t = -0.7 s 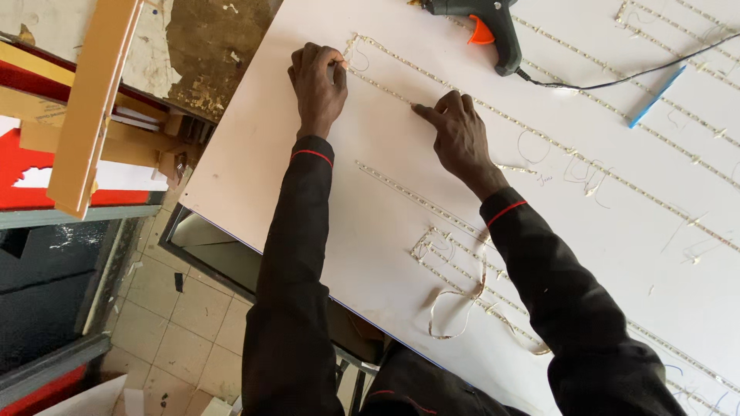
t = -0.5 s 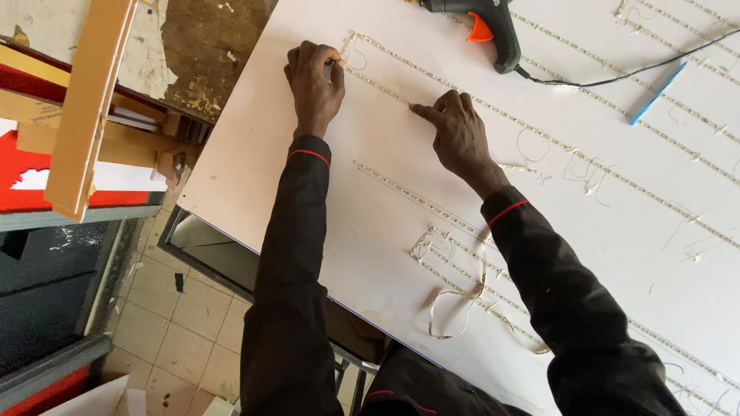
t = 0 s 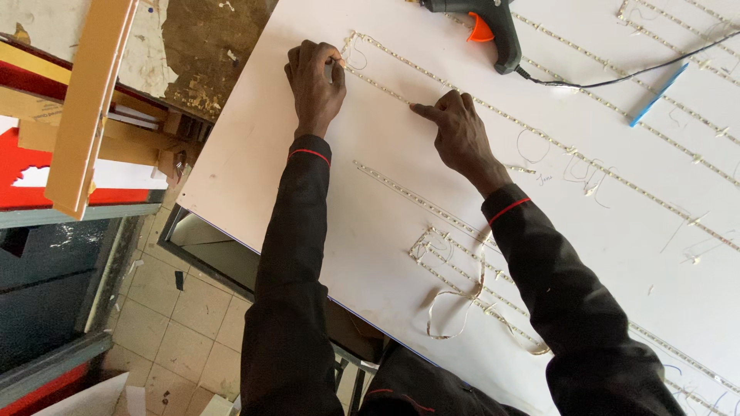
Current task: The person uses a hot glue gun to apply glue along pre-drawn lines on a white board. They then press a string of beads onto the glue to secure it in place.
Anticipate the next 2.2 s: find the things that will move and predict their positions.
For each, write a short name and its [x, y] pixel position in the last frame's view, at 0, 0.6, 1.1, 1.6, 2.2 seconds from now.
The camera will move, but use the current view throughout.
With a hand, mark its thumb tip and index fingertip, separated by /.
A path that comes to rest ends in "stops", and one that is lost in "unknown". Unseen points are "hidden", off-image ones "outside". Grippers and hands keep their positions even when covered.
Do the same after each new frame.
thin white bead-like LED strip: [406, 102] [404, 102] [410, 100] [450, 125] [460, 128]
left hand: [336, 68]/[340, 61] [372, 101]/[371, 79] [407, 122]/[395, 90] [411, 128]/[406, 94] [408, 124]/[389, 89]
right hand: [451, 123]/[413, 104] [440, 121]/[412, 112] [436, 126]/[420, 91] [510, 158]/[506, 162] [531, 168]/[523, 182]

